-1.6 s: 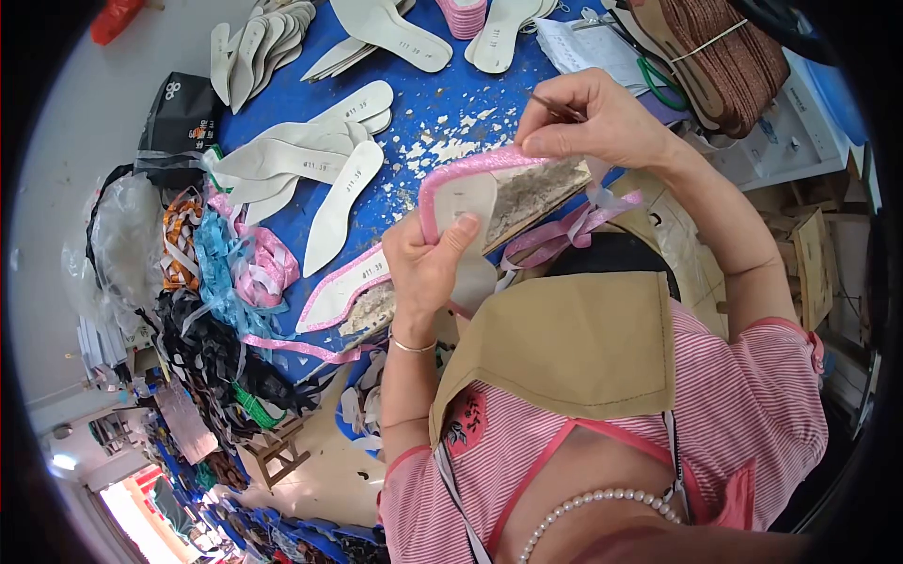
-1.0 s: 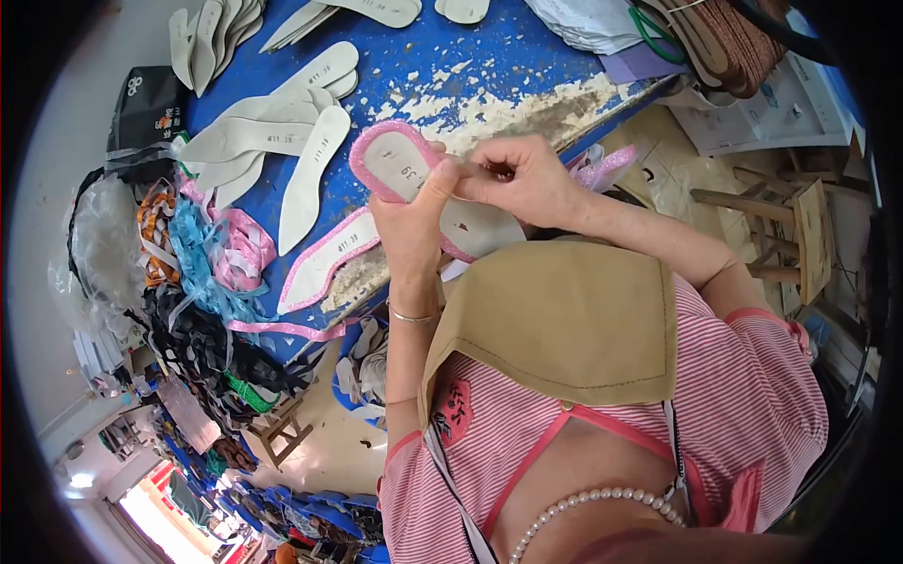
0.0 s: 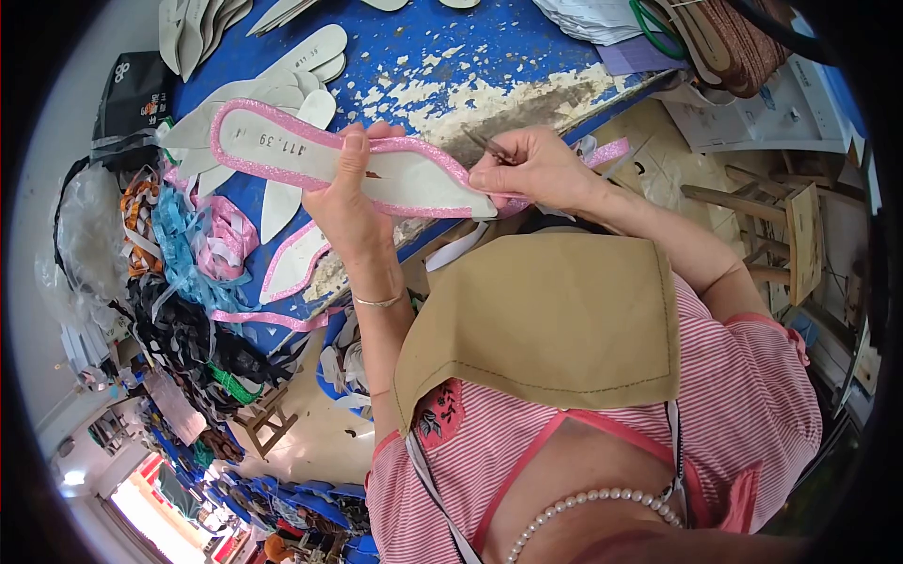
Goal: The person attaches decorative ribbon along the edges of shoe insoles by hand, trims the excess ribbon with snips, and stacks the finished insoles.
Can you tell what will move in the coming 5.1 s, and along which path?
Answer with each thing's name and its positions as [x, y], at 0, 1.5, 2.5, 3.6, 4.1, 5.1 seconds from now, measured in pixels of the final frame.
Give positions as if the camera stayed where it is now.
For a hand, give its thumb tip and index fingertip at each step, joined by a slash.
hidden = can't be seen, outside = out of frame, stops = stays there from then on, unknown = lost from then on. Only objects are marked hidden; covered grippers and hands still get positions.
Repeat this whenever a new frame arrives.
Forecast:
white shoe insole: [353, 166] [368, 173] [385, 179] [310, 244] stops
pink glitter ribbon: [508, 200] [465, 144] [578, 160] [543, 167] [528, 188] [565, 138]
metal thread snips: [491, 147] [482, 180] [438, 154] [591, 125] [553, 198] [603, 66]
left hand: [359, 128]/[351, 123] [361, 182]/[374, 130] [394, 156]/[389, 153] [370, 236]/[349, 208] [472, 229]/[482, 211] [509, 212]/[515, 199]
right hand: [477, 178]/[481, 185] [478, 166]/[484, 172] [437, 171]/[455, 170] [599, 143]/[604, 141] [563, 193]/[546, 188] [570, 106]/[557, 103]

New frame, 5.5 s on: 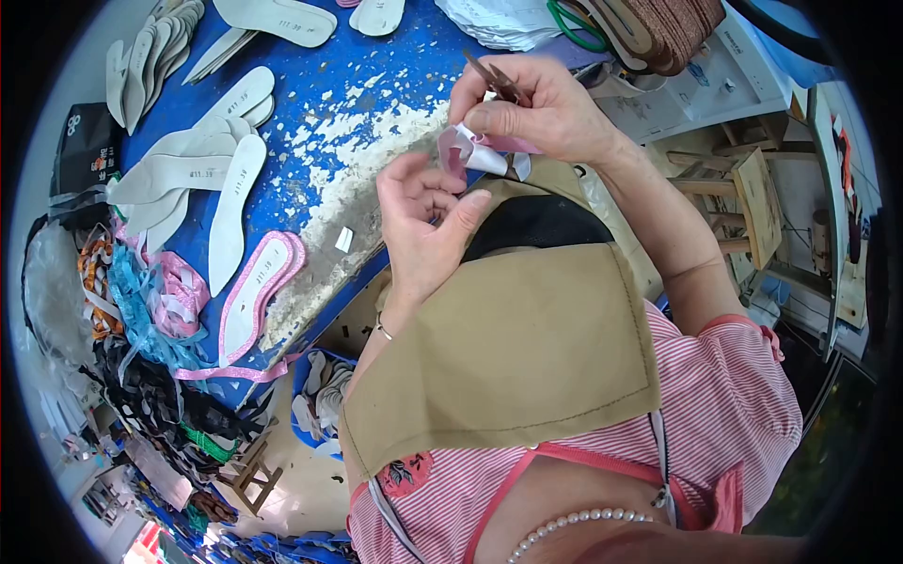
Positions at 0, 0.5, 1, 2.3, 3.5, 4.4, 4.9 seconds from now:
white shoe insole: [233, 209] [233, 209] [233, 209] [233, 209] [233, 209] [212, 212] [327, 186]
pink glitter ribbon: [477, 152] [480, 125] [564, 77] [518, 104] [392, 162] [645, 100] [347, 182]
metal thread snips: [498, 82] [512, 45] [633, 8] [633, 18] [429, 108] hidden [327, 143]
left hand: [464, 181]/[461, 169] [457, 164]/[457, 154] [241, 224]/[235, 208] [422, 158]/[419, 154] [391, 197]/[386, 163] [185, 280]/[187, 274] [304, 221]/[279, 210]
right hand: [471, 116]/[456, 119] [475, 90]/[461, 88] [583, 35]/[577, 28] [608, 41]/[605, 44] [411, 151]/[416, 156] outside [331, 181]/[341, 182]

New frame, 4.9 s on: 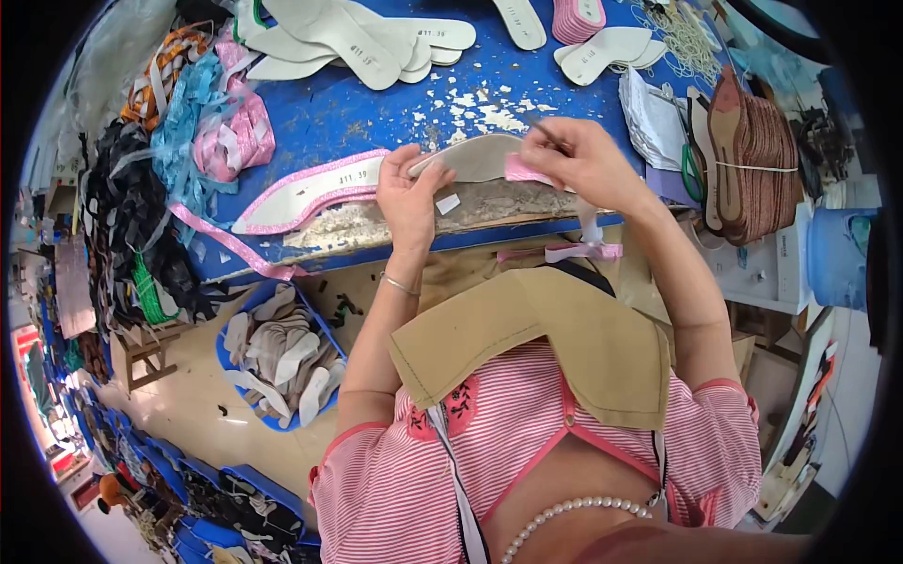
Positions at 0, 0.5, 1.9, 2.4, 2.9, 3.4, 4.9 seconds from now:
white shoe insole: [477, 158] [466, 169] [504, 191] [519, 197] [448, 133] [452, 130] [542, 192]
pink glitter ribbon: [543, 172] [524, 176] [520, 173] [535, 169] [522, 191] [518, 157] [591, 148]
metal thread snips: [550, 137] [449, 127] [551, 143] [558, 163] [549, 163] [539, 163] [630, 142]
left hand: [440, 168]/[420, 143] [430, 176]/[390, 140] [490, 169]/[487, 174] [507, 175]/[497, 163] [498, 138]/[472, 91] [498, 149]/[491, 132] [533, 161]/[524, 147]
right hand: [530, 162]/[535, 168] [441, 142]/[447, 147] [529, 165]/[536, 169] [558, 165]/[559, 171] [505, 129]/[502, 128] [511, 170]/[513, 174] [604, 170]/[593, 166]

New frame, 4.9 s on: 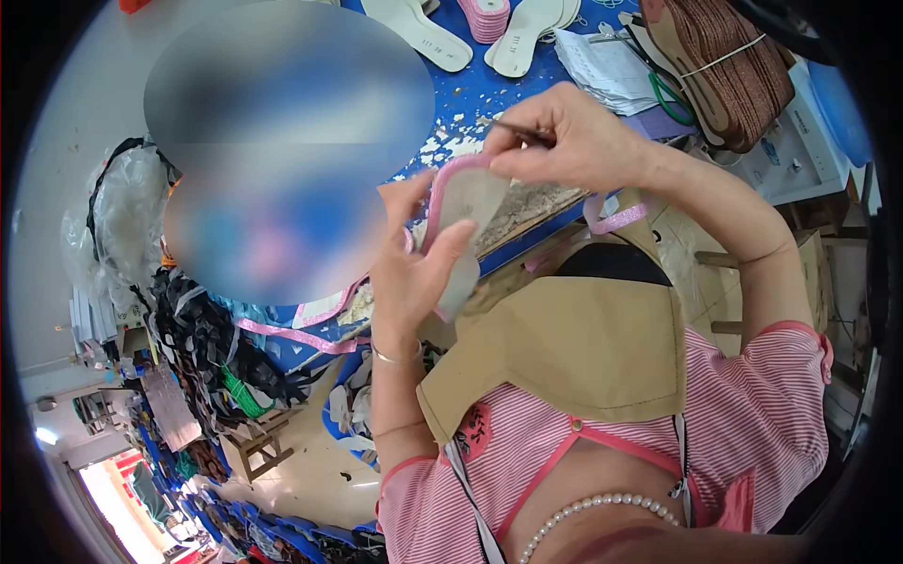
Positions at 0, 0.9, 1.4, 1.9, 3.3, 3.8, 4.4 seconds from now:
white shoe insole: [460, 226] [454, 245] [449, 252] [451, 257] [443, 209] [353, 214] [374, 238]
pink glitter ribbon: [487, 162] [600, 221] [505, 249] [596, 219] [560, 253] [524, 64] [519, 171]
metal thread snips: [522, 133] [504, 237] [523, 224] [507, 251] [567, 203] [514, 211] [454, 221]
left hand: [450, 199]/[442, 188] [459, 207]/[454, 202] [479, 245]/[476, 235] [473, 253]/[465, 240] [457, 205]/[489, 173] [335, 208]/[340, 187] [353, 233]/[356, 214]
right hand: [509, 174]/[500, 176] [494, 248]/[494, 248] [509, 256]/[498, 246] [500, 260]/[500, 254] [550, 233]/[553, 236] [482, 67]/[472, 57] [450, 203]/[455, 214]

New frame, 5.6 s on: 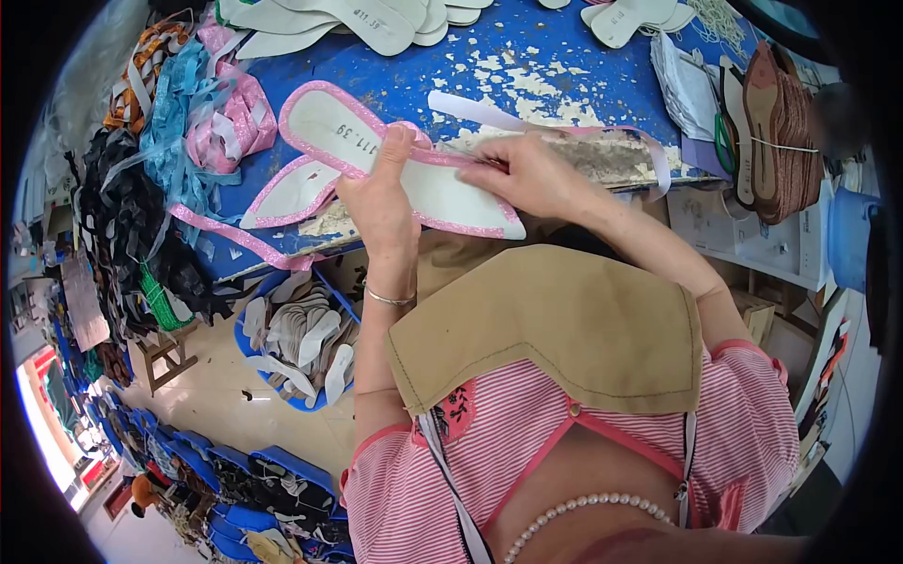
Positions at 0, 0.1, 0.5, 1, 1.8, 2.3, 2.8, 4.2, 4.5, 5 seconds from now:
white shoe insole: [399, 166] [406, 169] [400, 167] [408, 198] [294, 164] [310, 162] stops
white shoe insole: [353, 14] [353, 14] [353, 14] [353, 14] [353, 14] outside [502, 49] [569, 142] [566, 141] [583, 143]
pink glitter ribbon: [564, 131] [564, 131] [564, 131] [564, 131] [532, 75] [729, 153] [694, 172] [601, 150] stops
metal thread snips: [480, 159] [495, 164] [524, 202] [531, 201] [576, 66] hidden [790, 102] [548, 93] [538, 87] [587, 92]
left hand: [407, 131]/[408, 129] [404, 133]/[405, 131] [427, 137]/[422, 128] [346, 140]/[348, 105] [399, 143]/[386, 94] [393, 17]/[408, 22] [437, 37]/[416, 11] [513, 137]/[467, 95] [516, 131]/[493, 101] [519, 132]/[523, 124]
right hand: [469, 173]/[492, 181] [487, 191]/[502, 201] [506, 213]/[520, 221] [510, 240]/[507, 225] [540, 67]/[566, 82] [807, 114]/[792, 48] [742, 108]/[740, 99] [542, 111]/[543, 119] [533, 111]/[536, 118] [583, 119]/[583, 120]

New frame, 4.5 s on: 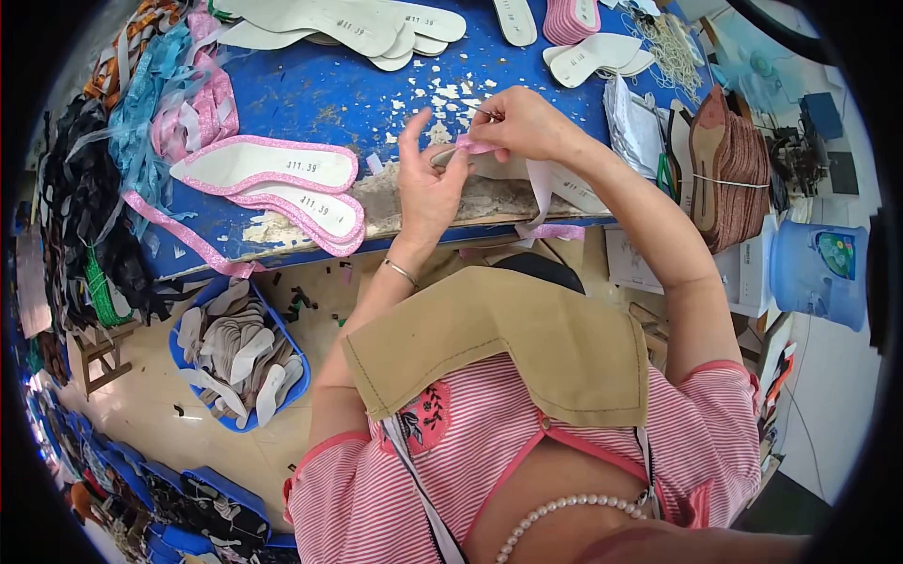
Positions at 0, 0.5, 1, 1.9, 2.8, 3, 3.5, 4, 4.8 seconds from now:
white shoe insole: [508, 166] [524, 170] [543, 186] [544, 167] [471, 113] [450, 88] [621, 177] [532, 234] [485, 221]
pink glitter ribbon: [536, 176] [541, 179] [561, 199] [581, 208] [511, 176] [528, 177] [662, 146] [570, 176] [588, 249]
metal thread snips: [488, 116] [533, 123] [556, 146] [568, 147] [554, 184] [577, 179] [711, 154] [646, 195] [530, 231]
left hand: [462, 156]/[444, 125] [464, 157]/[469, 150] [502, 163]/[510, 152] [510, 127]/[511, 81] [512, 137]/[515, 132] [489, 78]/[501, 83] [616, 182]/[597, 168] [520, 182]/[504, 184] [502, 212]/[493, 197]
right hand: [480, 138]/[482, 145] [526, 148]/[526, 149] [538, 168]/[540, 172] [555, 156]/[555, 157] [530, 184]/[533, 189] [546, 196]/[545, 202] [682, 173]/[670, 161] [601, 214]/[602, 212] [505, 244]/[504, 242]

